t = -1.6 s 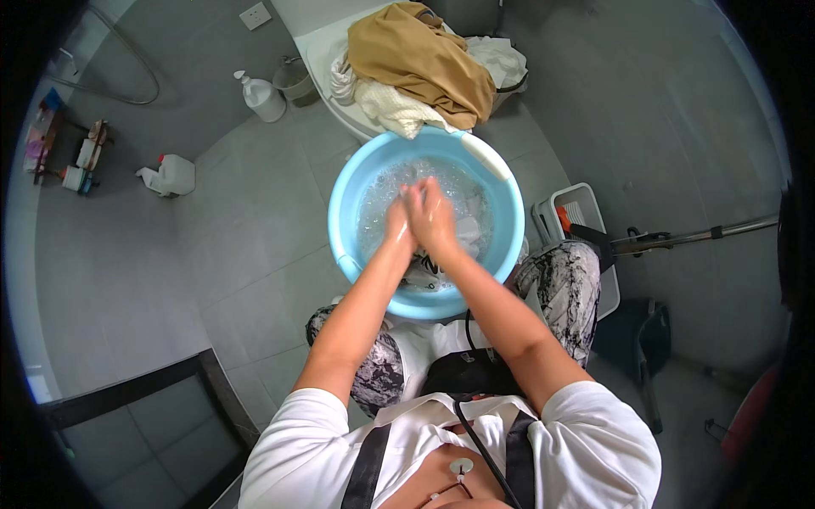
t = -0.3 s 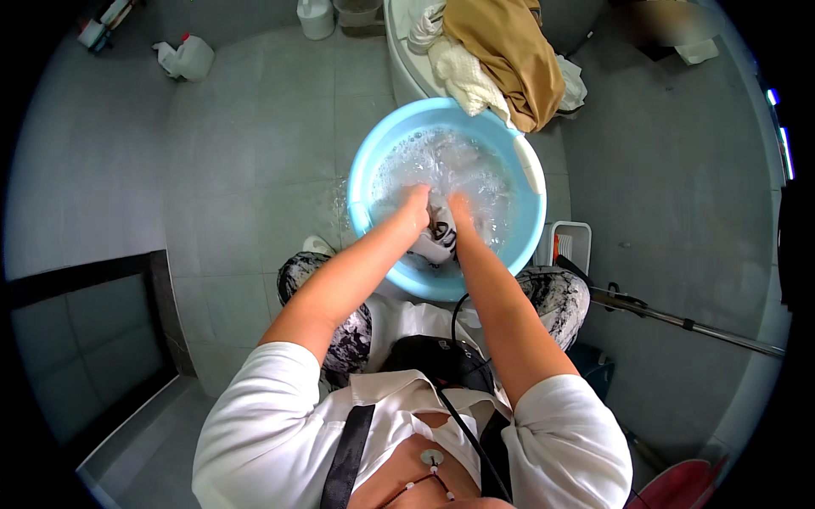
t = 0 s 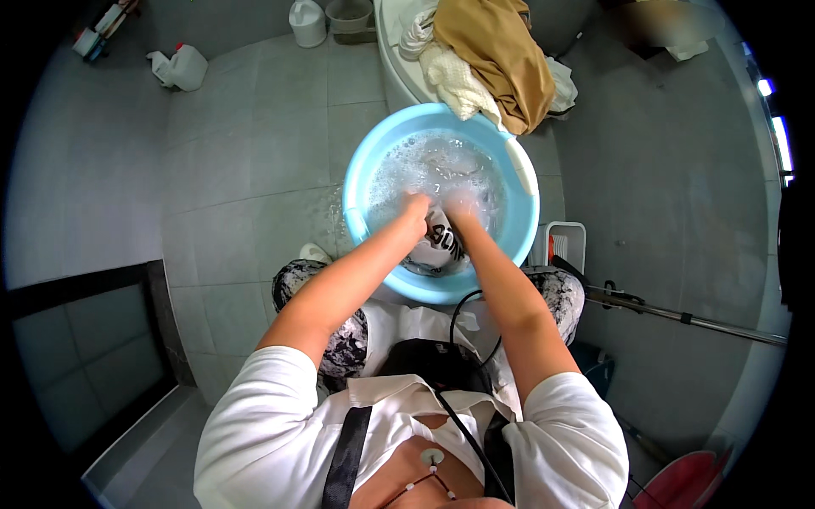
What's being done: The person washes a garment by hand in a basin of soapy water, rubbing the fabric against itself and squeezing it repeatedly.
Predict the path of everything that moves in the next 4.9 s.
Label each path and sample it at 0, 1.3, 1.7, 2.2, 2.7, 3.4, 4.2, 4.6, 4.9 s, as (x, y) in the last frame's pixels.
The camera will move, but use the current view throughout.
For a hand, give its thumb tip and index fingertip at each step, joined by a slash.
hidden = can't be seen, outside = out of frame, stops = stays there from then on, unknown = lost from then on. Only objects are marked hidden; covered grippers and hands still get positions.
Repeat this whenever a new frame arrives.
left hand: (427, 192)/(425, 191) (413, 177)/(426, 182) (426, 196)/(418, 193) (433, 173)/(451, 187) (458, 179)/(465, 186) (426, 184)/(427, 185) (429, 168)/(436, 171) (424, 212)/(421, 179) (418, 205)/(421, 192)
right hand: (446, 197)/(448, 194) (461, 175)/(458, 183) (440, 208)/(446, 202) (435, 198)/(439, 200) (470, 175)/(472, 172) (438, 199)/(444, 191) (468, 167)/(470, 165) (447, 202)/(457, 177) (443, 211)/(447, 201)

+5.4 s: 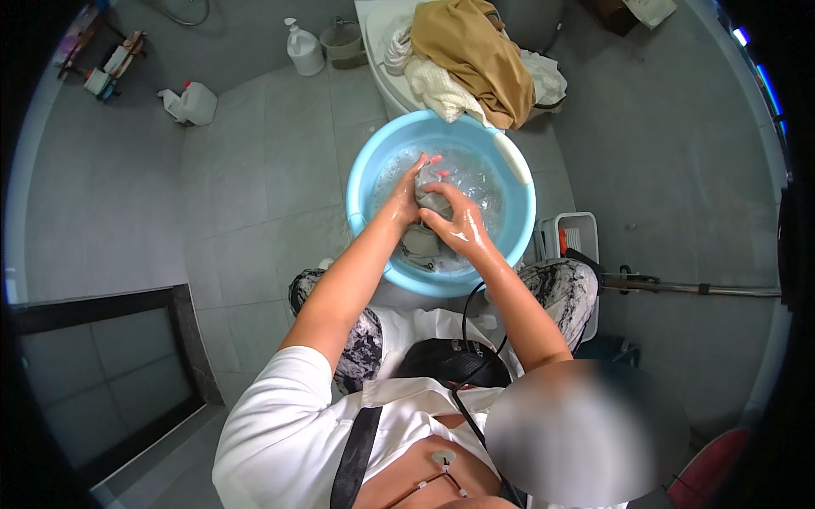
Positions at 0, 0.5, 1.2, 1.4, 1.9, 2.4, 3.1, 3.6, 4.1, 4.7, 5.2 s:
gray garment with black lettering: (430, 227) (447, 212) (456, 180) (449, 201) (438, 214) (439, 220) (432, 238) (432, 234) (429, 229) stops
left hand: (425, 153)/(440, 165) (447, 163)/(448, 165) (455, 110)/(463, 111) (404, 133)/(412, 135) (423, 172)/(420, 155) (425, 208)/(414, 181) (425, 216)/(431, 214) (426, 158)/(445, 165) (426, 173)/(439, 181) (397, 163)/(401, 166) (414, 161)/(437, 163)
right hand: (432, 207)/(432, 189) (470, 154)/(472, 156) (467, 169)/(443, 174) (499, 161)/(468, 169) (446, 199)/(460, 157) (452, 195)/(456, 195) (441, 214)/(444, 206) (439, 216)/(434, 188) (427, 194)/(432, 184) (450, 215)/(445, 194) (437, 209)/(429, 190)

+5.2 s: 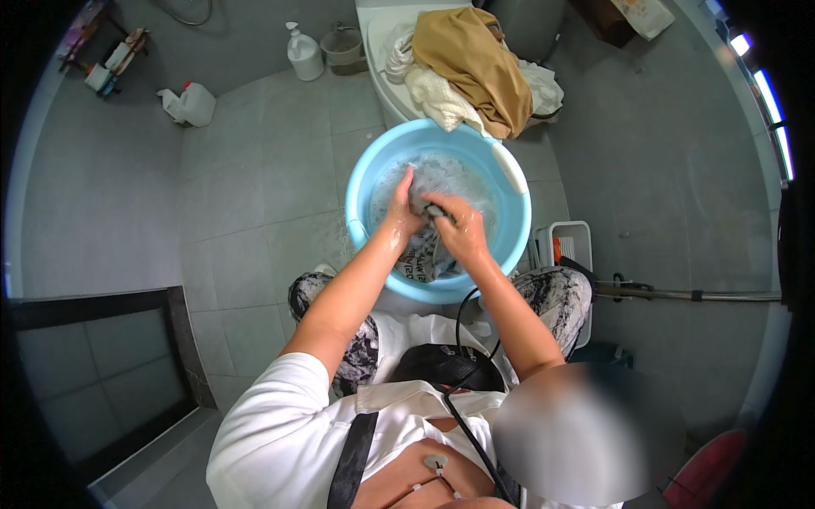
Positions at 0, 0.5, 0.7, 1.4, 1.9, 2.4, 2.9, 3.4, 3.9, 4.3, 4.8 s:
gray garment with black lettering: (428, 234) (437, 231) (439, 224) (435, 227) (425, 235) (444, 223) (443, 209) (436, 224) (422, 226) (428, 238) (432, 228)
left hand: (414, 170)/(437, 172) (436, 185)/(446, 190) (413, 176)/(424, 180) (406, 184)/(408, 184) (420, 172)/(436, 182) (409, 168)/(414, 168) (384, 168)/(399, 166) (397, 172)/(412, 174) (419, 168)/(434, 171) (427, 183)/(444, 190) (406, 179)/(410, 176)
right hand: (437, 218)/(430, 199) (440, 185)/(448, 181) (461, 177)/(468, 178) (444, 208)/(451, 189) (412, 228)/(421, 218) (469, 195)/(471, 196) (476, 181)/(475, 175) (452, 222)/(453, 208) (423, 249)/(415, 213) (432, 202)/(436, 201) (449, 211)/(450, 193)

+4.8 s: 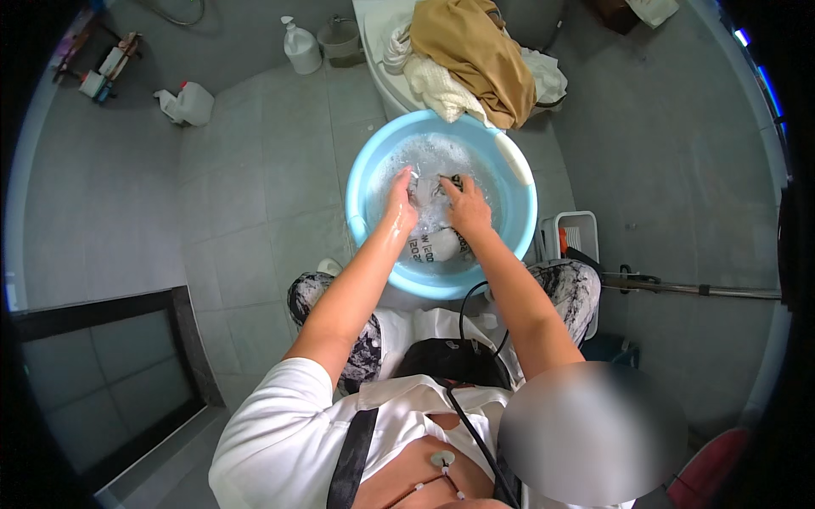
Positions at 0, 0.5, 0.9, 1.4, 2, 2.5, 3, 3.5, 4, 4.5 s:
gray garment with black lettering: (434, 221) (436, 226) (430, 232) (457, 215) (488, 200) (451, 235) (441, 227) (436, 232) (443, 217) (441, 222)
left hand: (406, 172)/(410, 169) (424, 168)/(436, 168) (439, 169)/(452, 181) (440, 171)/(433, 170) (465, 251)/(467, 256) (439, 243)/(438, 242) (424, 174)/(429, 171) (434, 169)/(448, 174) (400, 168)/(415, 165) (411, 166)/(431, 167)
right hand: (451, 204)/(451, 186) (450, 208)/(441, 186) (428, 221)/(433, 202) (486, 181)/(478, 175) (516, 155)/(498, 143) (455, 195)/(452, 178) (459, 199)/(452, 179) (426, 212)/(433, 200) (462, 182)/(469, 174) (447, 194)/(454, 181)

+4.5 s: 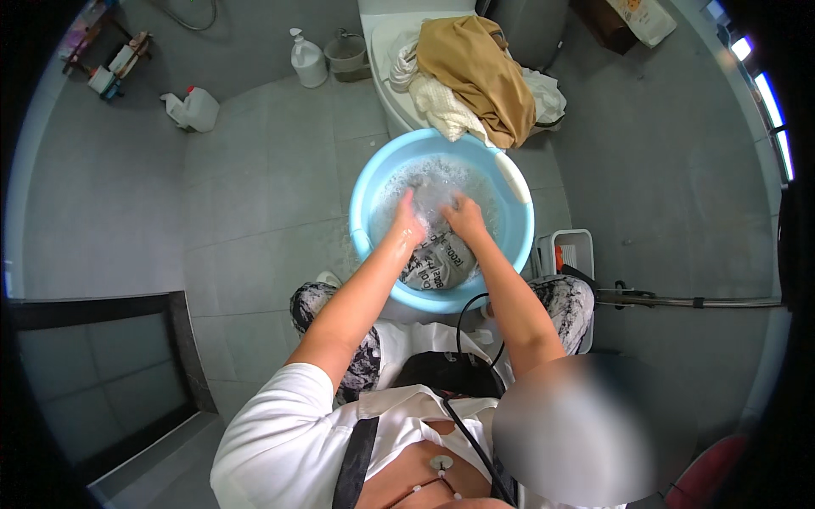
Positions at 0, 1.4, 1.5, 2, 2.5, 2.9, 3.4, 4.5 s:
left hand: (409, 185)/(428, 186) (409, 181)/(425, 188) (409, 182)/(425, 189) (421, 175)/(437, 181) (411, 172)/(416, 188) (403, 178)/(412, 180) (417, 175)/(430, 179) (398, 178)/(410, 178)
right hand: (443, 212)/(449, 200) (451, 223)/(459, 219) (452, 219)/(460, 215) (424, 234)/(428, 226) (463, 198)/(468, 202) (453, 222)/(457, 209) (447, 223)/(436, 209) (447, 224)/(445, 209)

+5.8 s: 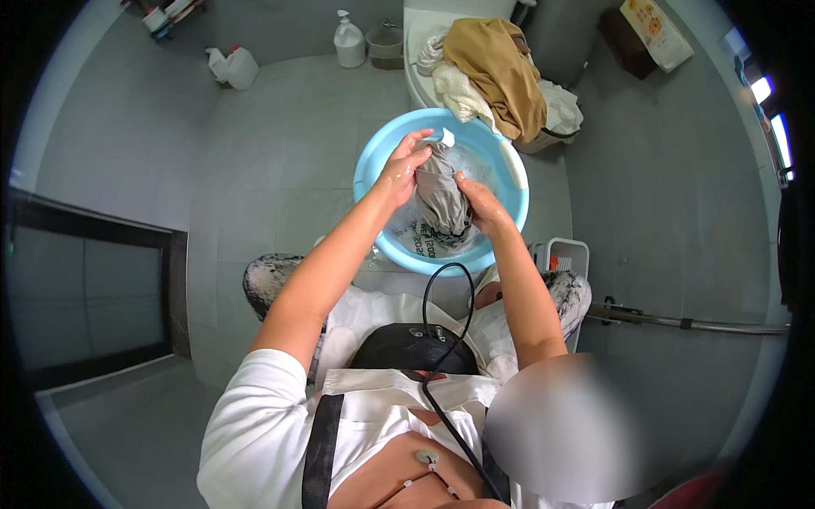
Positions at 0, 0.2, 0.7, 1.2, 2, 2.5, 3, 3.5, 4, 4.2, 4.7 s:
gray garment with black lettering: (441, 199) (450, 197) (476, 207) (464, 218) (449, 212) (462, 214) (455, 220) (447, 220) (448, 231) (448, 212) (449, 198)
left hand: (428, 146)/(432, 133) (427, 146)/(427, 136) (438, 173)/(464, 173) (438, 179)/(439, 180) (422, 164)/(439, 170) (442, 153)/(455, 160) (445, 158)/(458, 168) (416, 177)/(413, 185) (435, 205)/(428, 206) (424, 169)/(428, 175) (417, 145)/(432, 153)
right hand: (460, 173)/(446, 177) (481, 165)/(467, 159) (518, 160)/(501, 156) (491, 178)/(495, 177) (468, 168)/(469, 167) (459, 151)/(464, 150) (459, 168)/(460, 176) (469, 176)/(474, 165) (466, 199)/(466, 201) (467, 171)/(463, 174) (462, 150)/(462, 150)

